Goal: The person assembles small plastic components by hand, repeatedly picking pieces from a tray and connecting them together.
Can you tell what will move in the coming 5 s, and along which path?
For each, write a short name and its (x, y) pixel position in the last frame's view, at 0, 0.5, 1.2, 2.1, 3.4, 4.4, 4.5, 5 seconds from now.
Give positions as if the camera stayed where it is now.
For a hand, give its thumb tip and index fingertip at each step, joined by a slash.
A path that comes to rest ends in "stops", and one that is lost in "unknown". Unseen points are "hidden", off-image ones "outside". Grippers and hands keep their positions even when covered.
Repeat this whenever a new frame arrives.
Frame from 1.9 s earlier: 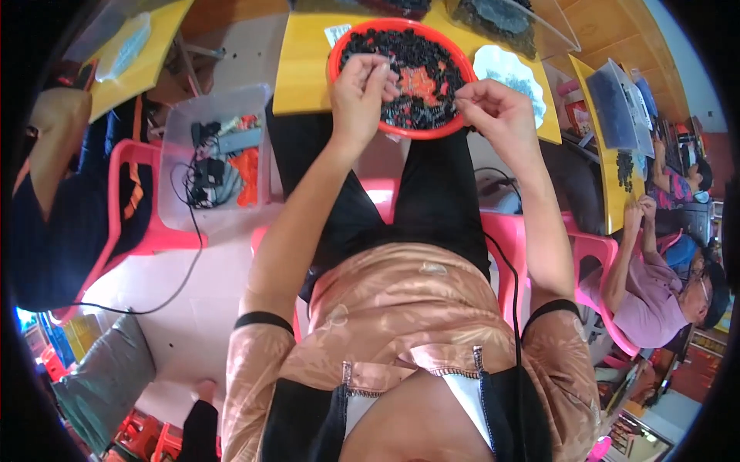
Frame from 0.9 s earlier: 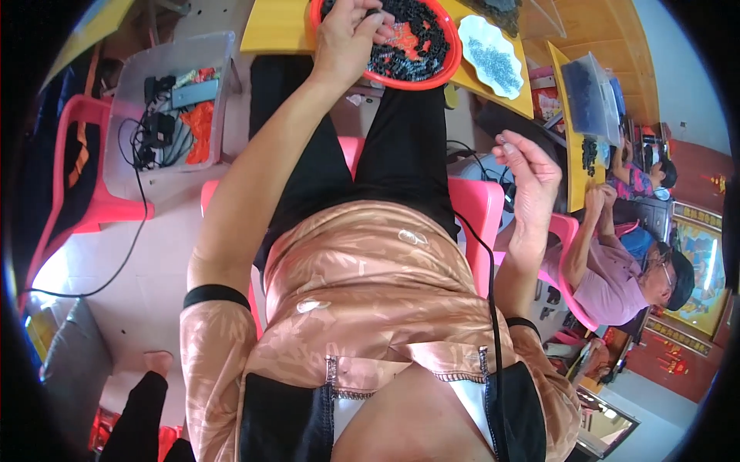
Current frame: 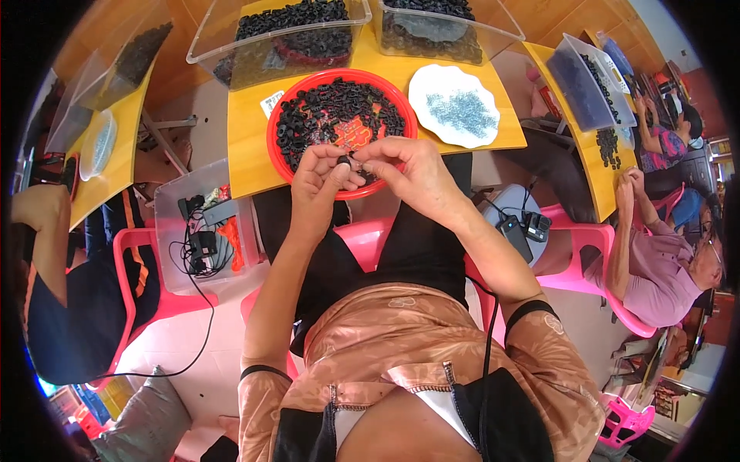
black plastic oval shell: (343, 161) (342, 160) (362, 179) (337, 173) (314, 156) (345, 166) (348, 166) (327, 164)
left hand: (346, 167)/(347, 153) (334, 159)/(334, 153) (354, 175)/(349, 171) (333, 174)/(331, 170) (312, 162)/(313, 153) (341, 173)/(340, 169) (344, 172)/(341, 169) (320, 169)/(320, 164)
right hand: (372, 165)/(362, 158) (371, 162)/(364, 150) (374, 179)/(365, 157) (352, 133)/(353, 129) (333, 151)/(322, 146) (355, 164)/(342, 147) (358, 163)/(345, 152) (338, 163)/(331, 166)

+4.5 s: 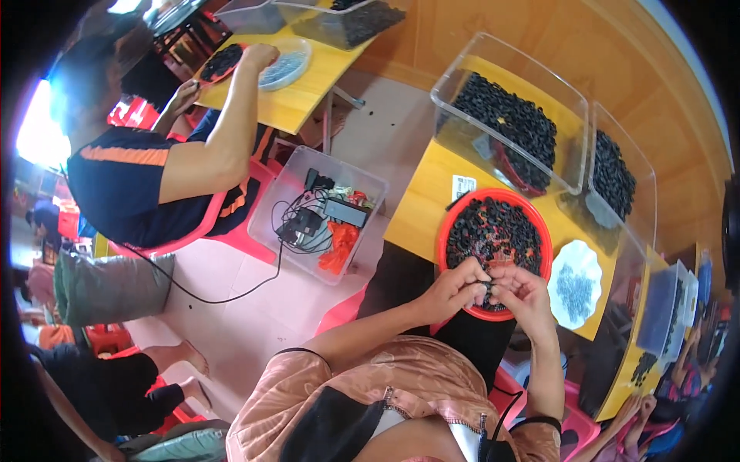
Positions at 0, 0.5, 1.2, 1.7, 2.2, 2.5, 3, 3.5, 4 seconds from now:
black plastic oval shell: (487, 285) (476, 274) (462, 347) (532, 294) hidden hidden hidden hidden hidden
left hand: (482, 288)/(481, 283) (469, 274)/(471, 270) (456, 348)/(461, 342) (476, 308)/(478, 295) (451, 241)/(452, 240) (455, 245)/(454, 244) (469, 266)/(473, 252) (465, 264)/(470, 259) (467, 265)/(471, 260)
right hand: (495, 290)/(492, 274) (484, 281)/(477, 277) (463, 349)/(467, 349) (544, 300)/(541, 302) (519, 242)/(517, 237) (488, 232)/(488, 224) (481, 272)/(488, 264) (517, 266)/(520, 262) (506, 259)/(507, 253)

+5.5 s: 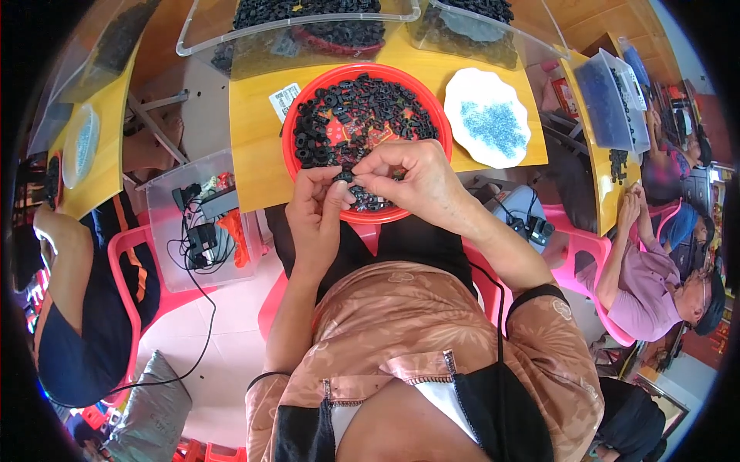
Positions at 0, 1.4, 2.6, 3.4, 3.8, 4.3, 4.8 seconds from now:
right hand: (366, 181)/(366, 175) (361, 180)/(355, 170) (365, 182)/(361, 171) (362, 204)/(348, 181) (413, 113)/(414, 108) (401, 110)/(403, 103) (379, 161)/(373, 152)

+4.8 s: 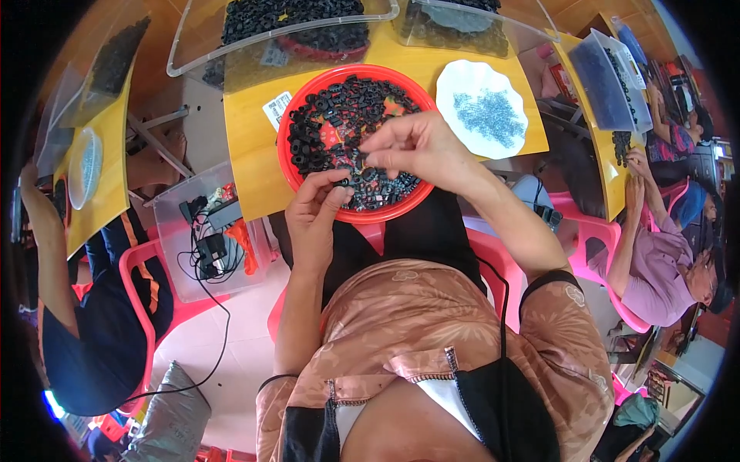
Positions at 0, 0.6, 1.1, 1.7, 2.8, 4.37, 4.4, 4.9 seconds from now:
black plastic oval shell: (342, 182) (351, 185) (362, 191) (372, 276) (370, 267) hidden hidden hidden
small black plastic insert: (362, 155) (358, 184) hidden hidden hidden hidden hidden hidden
left hand: (345, 191)/(343, 173) (348, 191)/(345, 179) (356, 195)/(358, 188) (367, 279)/(368, 277) (371, 277)/(371, 263) (311, 171)/(313, 166) stops
right hand: (375, 161)/(368, 152) (370, 184)/(358, 178) (379, 193)/(368, 183) (381, 278)/(382, 271) (381, 276)/(382, 278) (363, 135)/(358, 118) (355, 132)/(350, 115) (374, 150)/(362, 140)

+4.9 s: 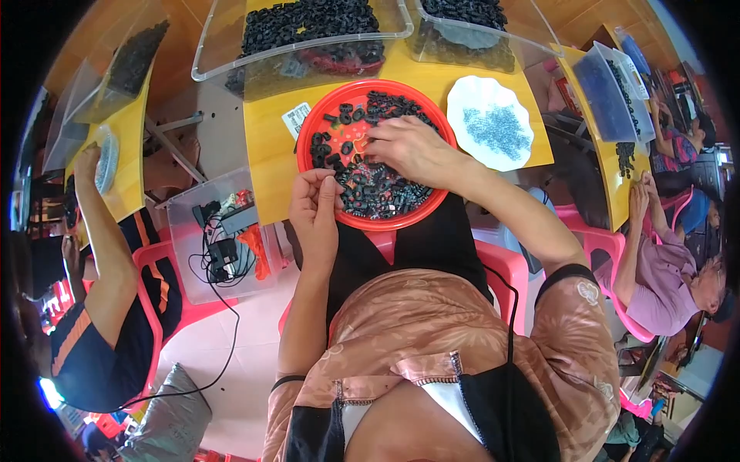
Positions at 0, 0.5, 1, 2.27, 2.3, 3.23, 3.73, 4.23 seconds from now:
left hand: (329, 179)/(331, 174) (333, 178)/(333, 174) (348, 181)/(343, 165) (349, 186)/(350, 176) stops
right hand: (387, 161)/(375, 152) (359, 115)/(365, 106) (357, 174)/(358, 167) (418, 165)/(416, 158) stops

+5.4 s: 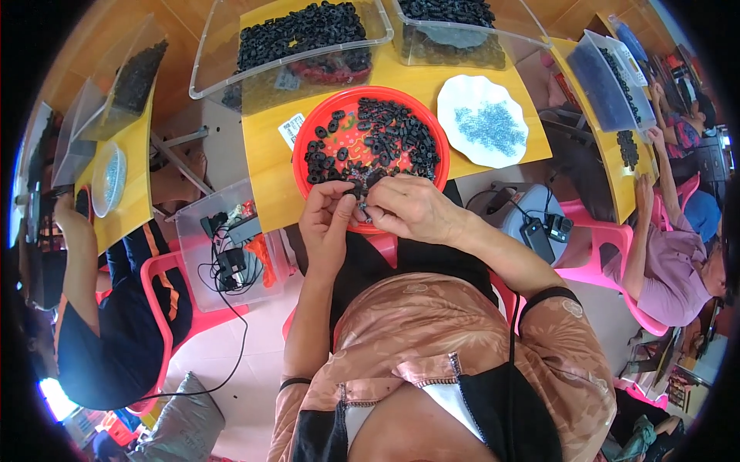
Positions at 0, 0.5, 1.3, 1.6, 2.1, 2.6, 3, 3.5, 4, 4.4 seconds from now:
left hand: (351, 198)/(350, 186) (360, 199)/(362, 188) (353, 199)/(350, 195) (349, 196)/(347, 192) (340, 195)/(341, 192) (343, 193)/(344, 199) (347, 192)/(347, 195) (334, 184)/(339, 194) (338, 184)/(345, 200) (346, 184)/(354, 194)
right hand: (374, 210)/(378, 204) (380, 199)/(389, 197) (371, 184)/(373, 193) (367, 198)/(369, 197) (357, 197)/(361, 193) (361, 197)/(360, 187) (364, 196)/(365, 192) (361, 186)/(363, 180) (356, 200)/(362, 190) (366, 197)/(369, 191)

